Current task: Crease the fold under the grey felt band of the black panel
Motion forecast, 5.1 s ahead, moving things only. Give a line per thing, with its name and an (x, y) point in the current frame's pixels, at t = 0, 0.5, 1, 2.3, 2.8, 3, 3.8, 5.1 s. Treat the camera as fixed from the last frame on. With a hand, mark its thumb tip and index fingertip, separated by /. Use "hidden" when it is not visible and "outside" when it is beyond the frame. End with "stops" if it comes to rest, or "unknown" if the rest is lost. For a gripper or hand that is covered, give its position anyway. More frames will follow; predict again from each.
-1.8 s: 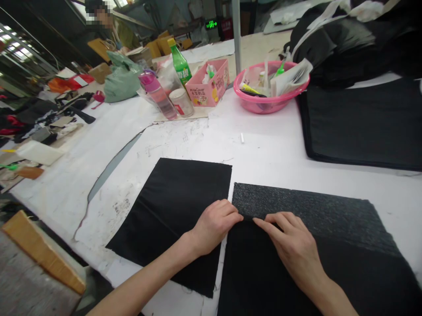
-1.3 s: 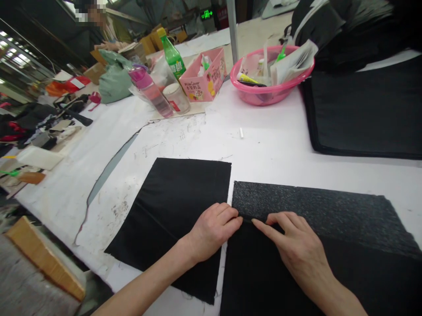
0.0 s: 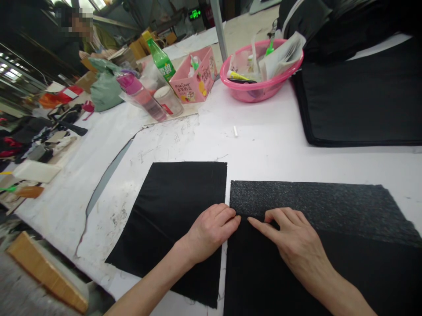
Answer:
black fabric panel with grey felt band: (316, 255) (320, 259) (319, 256) (325, 265) (325, 271) (325, 274) (326, 274) (330, 276)
left hand: (236, 223)/(241, 221) (234, 224)/(241, 221) (235, 224)/(240, 223) (237, 227)/(244, 217) (232, 229)/(240, 216) (241, 232)/(249, 220) (240, 234)/(253, 220) (255, 237)/(271, 224)
right hand: (270, 224)/(252, 219) (269, 224)/(251, 217) (269, 225)/(251, 218) (268, 227)/(252, 218) (267, 228)/(250, 219) (268, 227)/(252, 220) (281, 230)/(267, 223) (294, 232)/(277, 225)

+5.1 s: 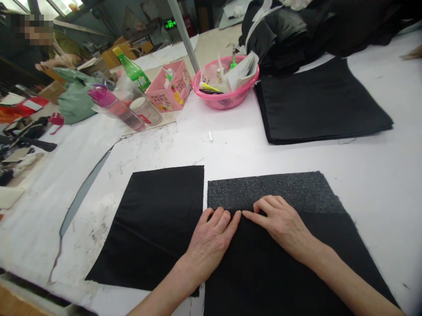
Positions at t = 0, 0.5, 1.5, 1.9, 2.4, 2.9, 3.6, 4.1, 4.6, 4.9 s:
black fabric panel with grey felt band: (280, 246) (280, 247) (282, 248) (282, 248) (282, 249) (284, 249) (287, 250) stops
left hand: (227, 227)/(240, 214) (230, 227)/(245, 214) (239, 226)/(254, 212) (243, 225)/(259, 213) (251, 226)/(266, 213) (255, 226)/(274, 213) (263, 225)/(283, 214) (270, 226)/(290, 215) (280, 227)/(300, 215) (281, 225)/(302, 214)
right hand: (255, 217)/(244, 213) (269, 215)/(256, 213) (278, 217)/(265, 214) (279, 218)/(265, 213) (287, 217)/(272, 213) (301, 218)/(284, 213) (314, 219)/(297, 214) (320, 220)/(301, 213) (332, 222)/(314, 215) (335, 222)/(316, 215)

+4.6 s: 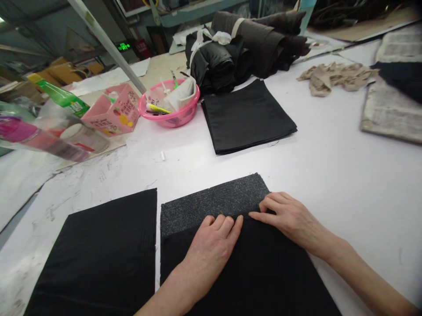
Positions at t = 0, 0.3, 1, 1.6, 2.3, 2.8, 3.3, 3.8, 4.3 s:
left hand: (227, 234)/(242, 217) (228, 232)/(244, 216) (240, 231)/(254, 214) (247, 228)/(260, 213) (254, 227)/(267, 211) (257, 226)/(271, 211) (261, 226)/(271, 211) (264, 223)/(276, 209) (266, 224)/(276, 209)
right hand: (263, 218)/(250, 215) (265, 217)/(252, 214) (275, 214)/(261, 212) (282, 212)/(267, 211) (288, 212)/(273, 210) (296, 210)/(282, 204) (291, 213)/(279, 210) stops

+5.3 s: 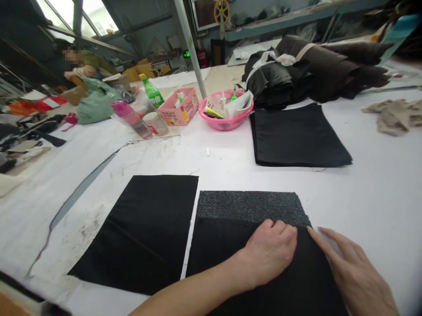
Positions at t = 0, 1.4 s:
black fabric panel with grey felt band: (254, 259) (250, 273)
left hand: (293, 243)/(294, 235) (211, 245)/(219, 235)
right hand: (333, 259)/(314, 232) (294, 238)/(295, 236)

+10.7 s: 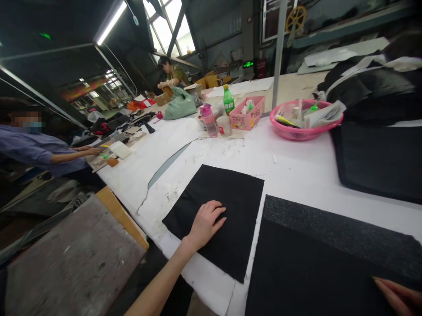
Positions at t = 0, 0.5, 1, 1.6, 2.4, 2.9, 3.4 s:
left hand: (224, 217)/(227, 210) (220, 222)/(221, 210) (219, 222)/(219, 210) (205, 236)/(206, 230) (197, 242)/(200, 239) (210, 240)/(215, 239) (257, 278)/(259, 273)

